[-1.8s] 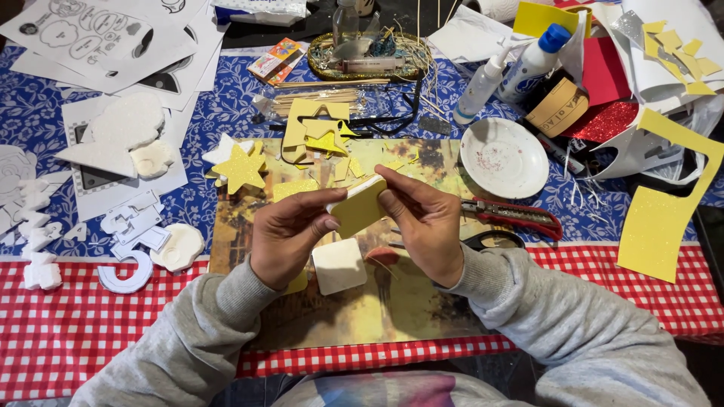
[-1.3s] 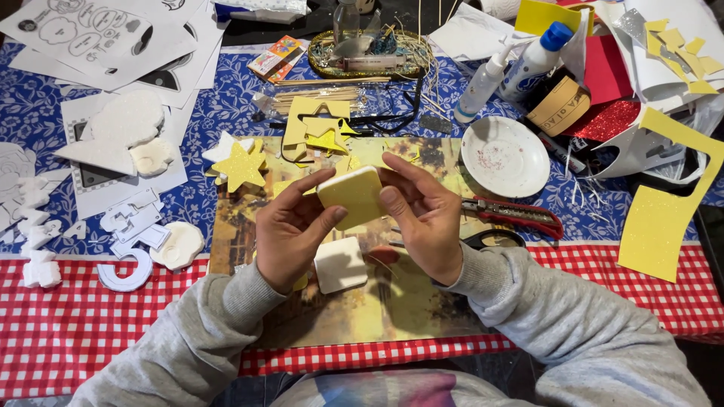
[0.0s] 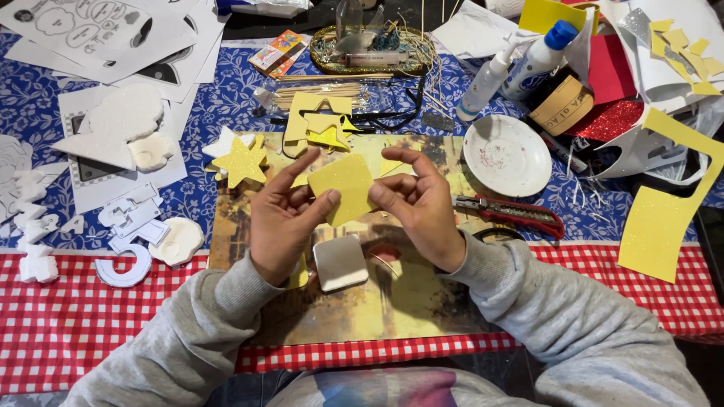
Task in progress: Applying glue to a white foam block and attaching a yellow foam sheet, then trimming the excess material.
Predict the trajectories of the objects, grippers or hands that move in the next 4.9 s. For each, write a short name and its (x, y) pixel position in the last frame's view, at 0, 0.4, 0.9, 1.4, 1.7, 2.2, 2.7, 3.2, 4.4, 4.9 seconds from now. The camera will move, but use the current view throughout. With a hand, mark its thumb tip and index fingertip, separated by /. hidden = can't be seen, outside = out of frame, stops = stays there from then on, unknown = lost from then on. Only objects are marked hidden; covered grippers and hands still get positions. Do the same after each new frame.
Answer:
yellow-covered foam block: (343, 189) (350, 183) (354, 189) (354, 196) (352, 205) (357, 210) (340, 199) (334, 190) (340, 222) (345, 226)
red utility knife: (507, 213) (507, 213) (507, 213) (507, 213) (507, 213) (507, 213) (507, 213) (507, 213) (478, 221) (469, 220)
left hand: (331, 197)/(316, 153) (357, 220)/(314, 142) (355, 223)/(317, 153) (355, 228)/(321, 165) (351, 220)/(322, 153) (346, 214)/(339, 176) (335, 204)/(332, 161) (324, 193)/(331, 156) (340, 190)/(350, 190) (343, 192)/(353, 195)
right hand: (378, 189)/(384, 155) (383, 182)/(388, 154) (377, 189)/(381, 152) (375, 197)/(380, 154) (367, 205)/(370, 154) (370, 210)/(372, 150) (387, 194)/(376, 170) (447, 167)/(462, 174) (477, 229)/(475, 212) (460, 226)/(452, 209)

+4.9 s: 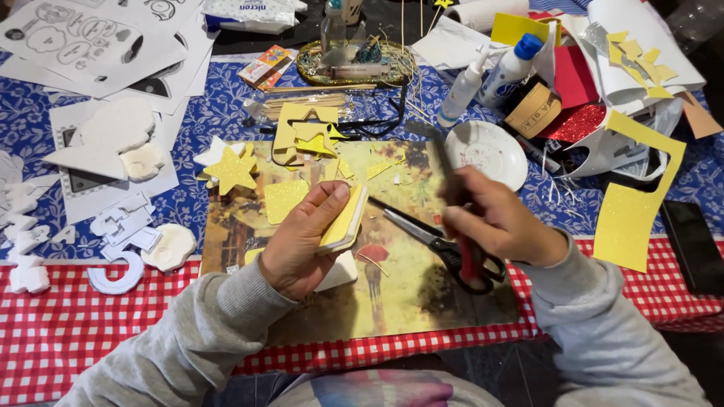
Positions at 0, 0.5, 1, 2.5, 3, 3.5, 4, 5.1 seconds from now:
yellow-covered foam block: (343, 219) (351, 221) (352, 218) (368, 207) (358, 209) (352, 216) (357, 221) (351, 221)
red utility knife: (459, 209) (415, 220) (415, 221) (425, 208) (412, 223) (409, 220) (398, 228) (397, 231)
left hand: (341, 187)/(349, 190) (349, 194)/(355, 196) (367, 215)/(350, 187) (346, 210)/(341, 192) (335, 195)/(343, 178) (349, 199)/(352, 172) (351, 200)/(363, 186) (345, 200)/(354, 187)
right hand: (451, 216)/(443, 201) (403, 211)/(400, 221) (383, 224)/(377, 213) (391, 216)/(397, 208) (414, 216)/(400, 229) (407, 217)/(389, 221) (395, 212)/(393, 237) (390, 216)/(391, 243)

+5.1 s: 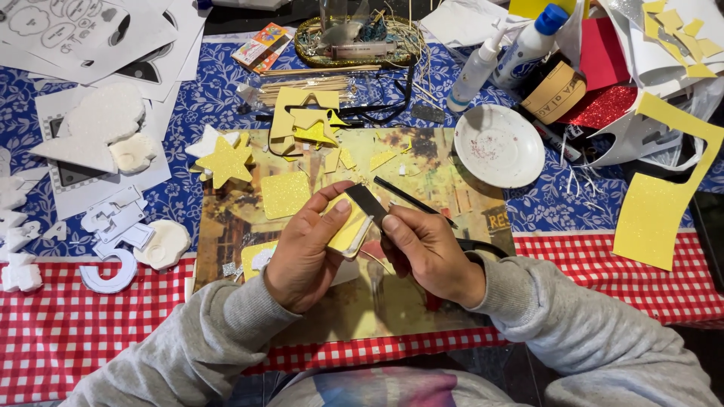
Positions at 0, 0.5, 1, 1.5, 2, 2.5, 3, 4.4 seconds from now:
yellow-covered foam block: (348, 225) (346, 224) (344, 216) (343, 213) (346, 212) (343, 207) (343, 206) (335, 207)
red utility knife: (398, 240) (396, 243) (393, 247) (390, 252) (387, 253) (387, 256) (386, 260) (469, 217)
left hand: (342, 204)/(353, 187) (340, 203)/(350, 182) (334, 199)/(343, 180) (332, 195)/(343, 175) (332, 196)/(341, 177) (331, 193)/(339, 173) (336, 194)/(342, 174) (344, 215)/(307, 156)
right hand: (392, 221)/(393, 250) (387, 221)/(370, 235) (384, 225)/(378, 249) (381, 229)/(373, 256) (377, 231)/(369, 257) (377, 232)/(372, 260) (373, 236)/(370, 262) (442, 218)/(464, 209)

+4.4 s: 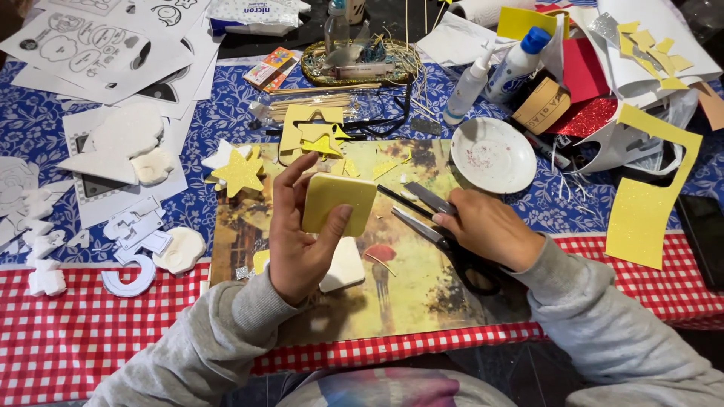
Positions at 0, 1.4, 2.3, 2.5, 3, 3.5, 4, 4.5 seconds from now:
yellow-covered foam block: (338, 205) (349, 212) (356, 224) (345, 211) (354, 206) (352, 209) (344, 221) (354, 207)
left hand: (346, 211)/(312, 158) (344, 210)/(330, 174) (352, 214)/(335, 174) (341, 204)/(324, 166) (372, 243)/(332, 152) (374, 248)/(331, 145) (307, 250)/(298, 146) (301, 226)/(290, 160)
right hand: (438, 218)/(459, 209) (372, 219)/(372, 182) (379, 201)/(386, 166) (377, 204)/(381, 166) (381, 200)/(384, 162) (377, 211)/(367, 176) (365, 228)/(364, 182) (375, 217)/(382, 179)

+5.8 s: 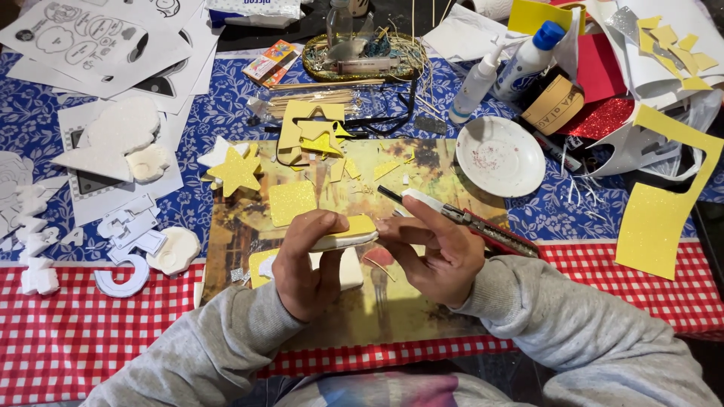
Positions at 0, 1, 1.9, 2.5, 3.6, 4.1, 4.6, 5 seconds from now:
yellow-covered foam block: (343, 233) (349, 218) (355, 186) (367, 194) (321, 217) (331, 225) (298, 203) (253, 227)
left hand: (341, 238)/(328, 216) (337, 214)/(338, 176) (340, 212)/(309, 161) (311, 208)/(307, 214) (327, 243)/(291, 163) (341, 254)/(299, 168) (225, 213)/(186, 160) (204, 237)/(192, 223)
right hand: (387, 245)/(408, 196) (379, 248)/(402, 187) (383, 198)/(389, 159) (389, 190)/(389, 158) (379, 183)/(375, 153) (357, 268)/(380, 216) (317, 225)/(302, 190) (285, 247)/(264, 226)

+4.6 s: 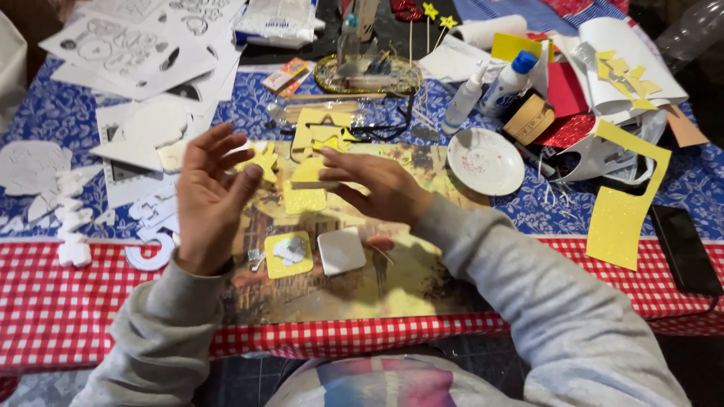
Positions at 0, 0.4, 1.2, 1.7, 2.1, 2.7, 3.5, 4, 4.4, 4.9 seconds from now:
yellow-covered foam block: (315, 173) (269, 202) (277, 202) stops
white foam block: (340, 251) (340, 251) (340, 251) (347, 251) (342, 214) (345, 202) (339, 199) (335, 198) (329, 195) (327, 194)
yellow glitter foam square: (304, 197) (304, 197) (309, 193) (366, 169) (416, 175) (352, 220) (338, 216) (337, 213) stops
left hand: (258, 171)/(227, 127) (236, 193)/(227, 181) (270, 216)/(258, 203) (348, 286)/(344, 222) (342, 231)/(349, 195) (351, 196)/(371, 180) (318, 162)/(367, 179) (314, 162)/(360, 179) (306, 161)/(352, 175) (310, 163)/(352, 177)
right hand: (332, 189)/(325, 150) (299, 216)/(282, 195) (310, 213)/(302, 163) (363, 162)/(361, 139) (424, 155)/(414, 146) (373, 184)/(378, 173) (405, 162)/(413, 160) (408, 159)/(414, 158) (400, 187)/(405, 185) (404, 174)/(394, 166)

